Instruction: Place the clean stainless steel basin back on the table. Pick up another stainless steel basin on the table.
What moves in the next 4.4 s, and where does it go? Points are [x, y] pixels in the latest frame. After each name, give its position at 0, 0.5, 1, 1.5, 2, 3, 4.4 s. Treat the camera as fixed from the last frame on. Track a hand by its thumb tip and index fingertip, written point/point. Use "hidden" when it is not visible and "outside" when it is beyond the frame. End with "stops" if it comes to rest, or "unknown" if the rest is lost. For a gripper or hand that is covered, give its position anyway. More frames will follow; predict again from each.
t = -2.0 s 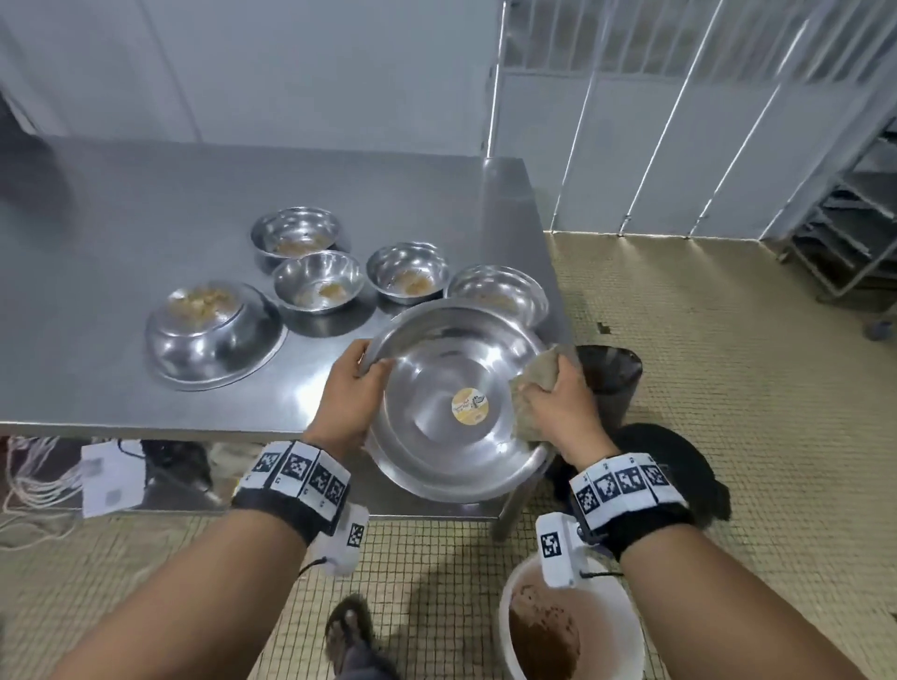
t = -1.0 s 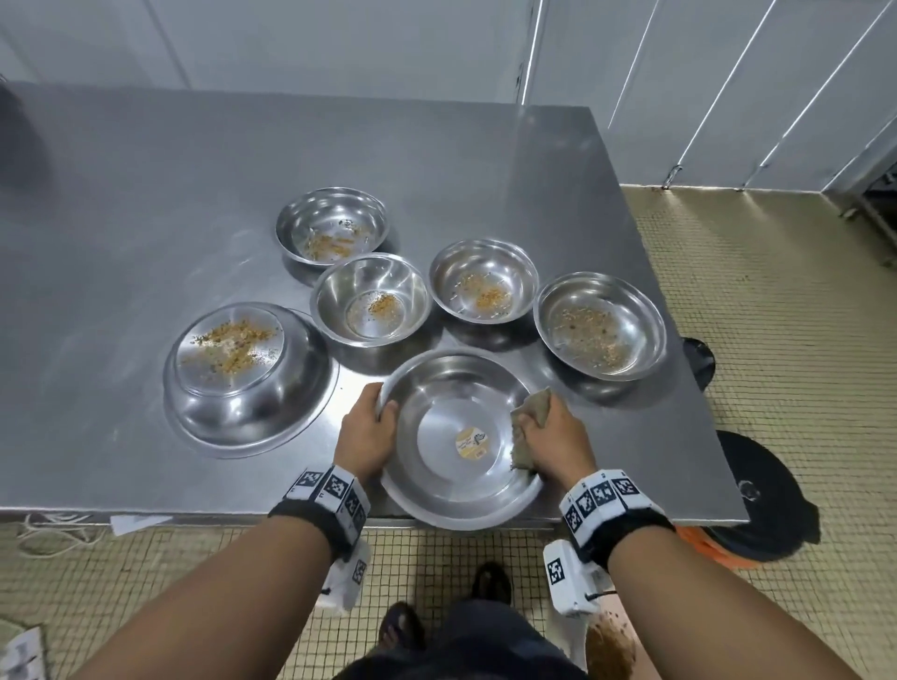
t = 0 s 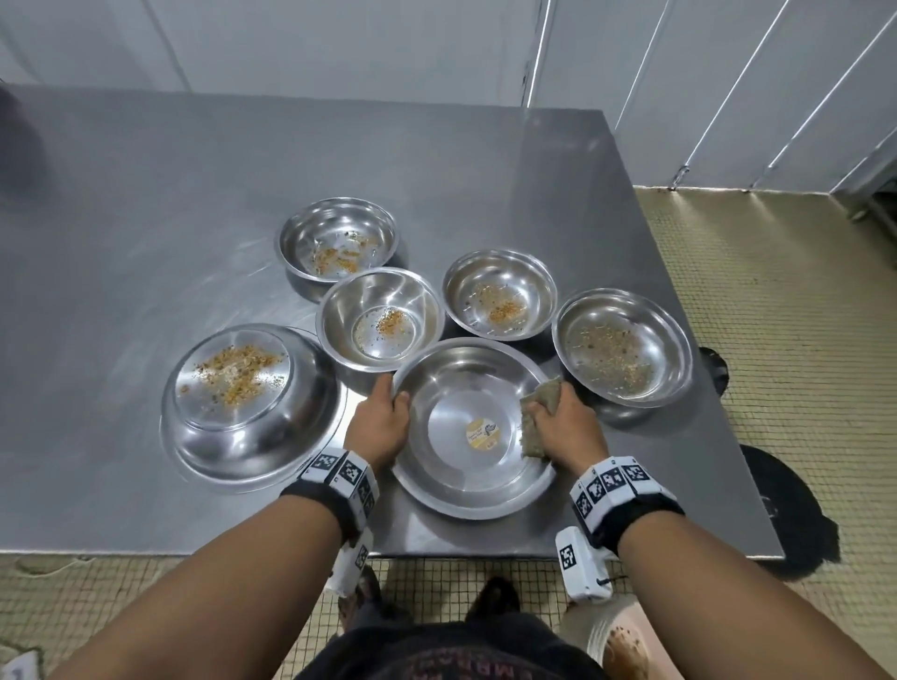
deep steel basin with barcode label: [252, 404] [252, 404] [252, 404] [252, 404] [252, 405] [203, 392] outside
grey-brown cloth: [537, 414] [536, 412] [456, 315] [318, 370] [324, 374] [297, 344] outside
left hand: [404, 392]/[401, 383] [408, 383]/[399, 384] [345, 320]/[343, 347] [143, 379]/[150, 392] [168, 372]/[178, 395] [91, 359]/[135, 371] [673, 627]/[641, 597]
right hand: [529, 403]/[542, 393] [533, 399]/[546, 394] [447, 310]/[447, 317] [304, 376]/[312, 378] [312, 372]/[318, 391] [265, 334]/[290, 327] outside

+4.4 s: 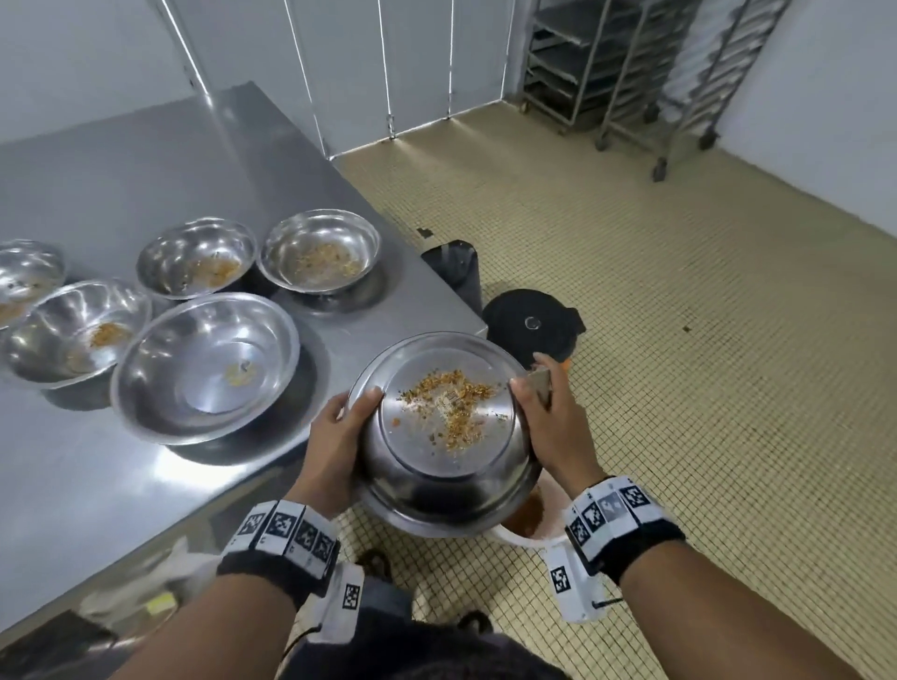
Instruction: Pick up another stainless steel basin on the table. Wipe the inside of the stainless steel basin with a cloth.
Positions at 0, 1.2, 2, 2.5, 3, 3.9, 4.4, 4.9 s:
deep steel basin with barcode label: [444, 432] [544, 447] [526, 441] [512, 437] [521, 435] [537, 424] stops
grey-brown cloth: [533, 384] hidden [648, 451] [593, 444] [549, 426] [583, 405] [583, 413] [591, 404]
left hand: [378, 390]/[375, 395] [512, 396]/[487, 407] [522, 397]/[479, 396] [515, 391]/[460, 391] [525, 390]/[479, 393] [535, 381]/[493, 378] [533, 385]/[498, 382] [537, 392]/[502, 382]
right hand: [517, 375]/[529, 355] [616, 404]/[606, 434] [649, 432]/[636, 440] [594, 421]/[585, 428] [546, 423]/[550, 420] [587, 393]/[593, 396] [586, 403]/[590, 411] [594, 396]/[598, 406]

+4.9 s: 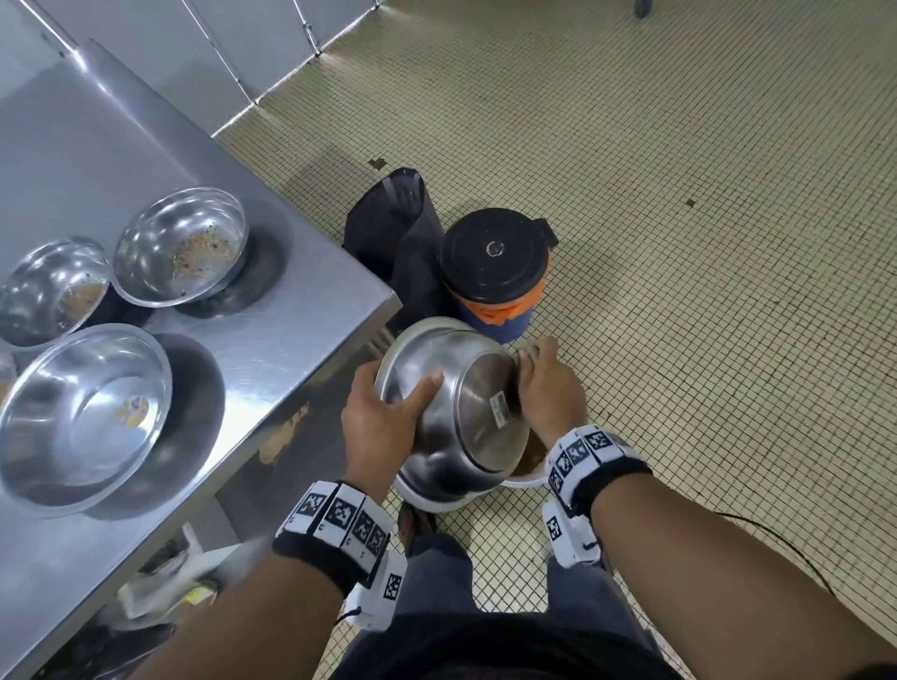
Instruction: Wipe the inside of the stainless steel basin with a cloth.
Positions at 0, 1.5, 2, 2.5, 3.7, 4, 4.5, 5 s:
deep steel basin with barcode label: [451, 412] [444, 394] [443, 400] [447, 400] [439, 389] [450, 363] [446, 357] [438, 347]
grey-brown cloth: [524, 359] [519, 346] [495, 349] [494, 321] [494, 349] [419, 367] [417, 367] [426, 376]
left hand: [435, 374]/[398, 368] [421, 349]/[392, 356] [426, 357]/[396, 361] [442, 375]/[405, 367] [395, 337]/[391, 357] [382, 324]/[384, 355] [376, 317]/[380, 355] [365, 310]/[372, 344]
right hand: [525, 349]/[535, 358] [517, 341]/[526, 347] [492, 341]/[496, 343] [493, 315]/[502, 320] [497, 337]/[502, 336] [420, 356]/[431, 352] [421, 358]/[430, 352] [434, 366]/[440, 361]

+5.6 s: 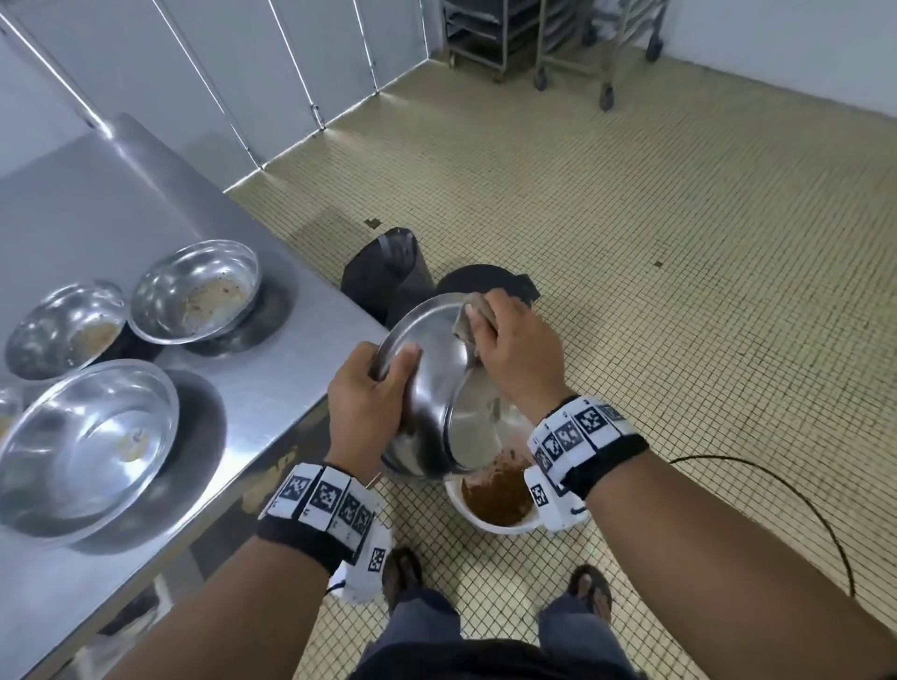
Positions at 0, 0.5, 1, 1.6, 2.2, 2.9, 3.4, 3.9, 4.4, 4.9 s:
deep steel basin with barcode label: [446, 390] [438, 381] [430, 359] [423, 335] [435, 337] [449, 351] [450, 328] [455, 322] [455, 310] [474, 318]
grey-brown cloth: [471, 320] [463, 311] [428, 297] [523, 303] [481, 281] [508, 267] [531, 257] [539, 247] [535, 236] [547, 235]
left hand: [408, 343]/[393, 378] [404, 331]/[393, 363] [379, 298]/[372, 338] [359, 273]/[348, 320] [387, 260]/[375, 298] [393, 250]/[385, 292] [387, 220]/[372, 262] [398, 216]/[387, 255] [401, 207]/[391, 245] [415, 219]/[399, 252]
right hand: [475, 305]/[486, 312] [466, 295]/[475, 301] [424, 290]/[430, 280] [526, 286]/[538, 297] [478, 225]/[454, 208] [474, 234]/[502, 267] [529, 215]/[520, 242] [522, 210]/[509, 222] [529, 197]/[520, 216] [539, 193]/[530, 207]

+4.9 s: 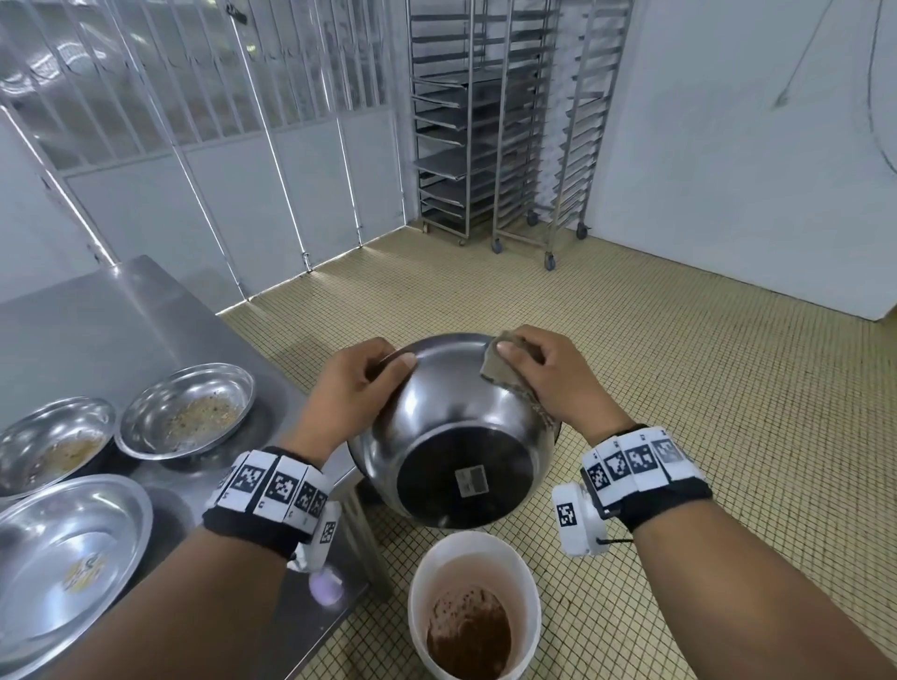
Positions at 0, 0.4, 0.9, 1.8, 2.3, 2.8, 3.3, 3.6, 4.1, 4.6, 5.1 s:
deep steel basin with barcode label: [453, 430] [443, 435] [446, 414] [447, 420] [455, 422] [462, 418] [464, 415] [458, 402] [467, 419] [466, 406] [462, 399]
grey-brown cloth: [506, 369] [512, 378] [526, 369] [511, 362] [506, 366] [501, 354] [511, 353] [547, 372] [512, 362] [525, 353] [533, 350]
left hand: [410, 354]/[396, 378] [401, 349]/[395, 374] [392, 328]/[389, 355] [399, 335]/[395, 361] [420, 340]/[409, 367] [419, 336]/[408, 364] [413, 332]/[403, 359] [380, 328]/[384, 358] [420, 336]/[411, 365] [409, 325]/[405, 355] [395, 318]/[393, 348]
right hand: [499, 340]/[493, 349] [510, 351]/[500, 362] [522, 335]/[513, 353] [511, 338]/[502, 347] [504, 338]/[504, 354] [500, 328]/[497, 339] [511, 323]/[505, 334] [548, 335]/[527, 344] [513, 331]/[509, 343] [526, 320]/[517, 331] [535, 316]/[526, 327]

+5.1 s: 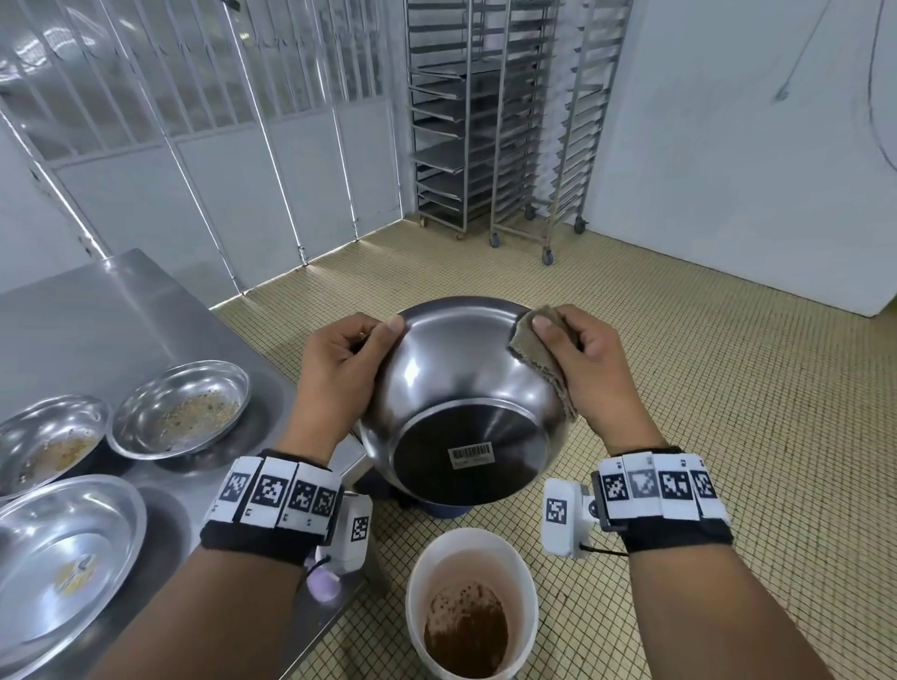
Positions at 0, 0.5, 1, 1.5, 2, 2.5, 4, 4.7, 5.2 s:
deep steel basin with barcode label: [464, 401] [461, 422] [467, 411] [458, 403] [452, 399] [451, 415] [466, 405] [459, 382] [461, 384]
grey-brown cloth: [537, 351] [503, 361] [515, 350] [551, 371] [556, 381] [532, 371] [506, 349] [557, 358] [546, 340]
left hand: [395, 317]/[392, 349] [432, 332]/[420, 358] [415, 328]/[407, 356] [387, 322]/[388, 349] [361, 325]/[369, 355] [390, 324]/[388, 351] [421, 321]/[408, 347] [387, 300]/[389, 330] [385, 304]/[386, 337]
right hand: [538, 315]/[529, 327] [500, 332]/[500, 347] [515, 321]/[506, 329] [546, 330]/[525, 342] [554, 339]/[532, 348] [533, 337]/[517, 349] [506, 316]/[500, 319] [552, 315]/[534, 325] [545, 305]/[530, 312]

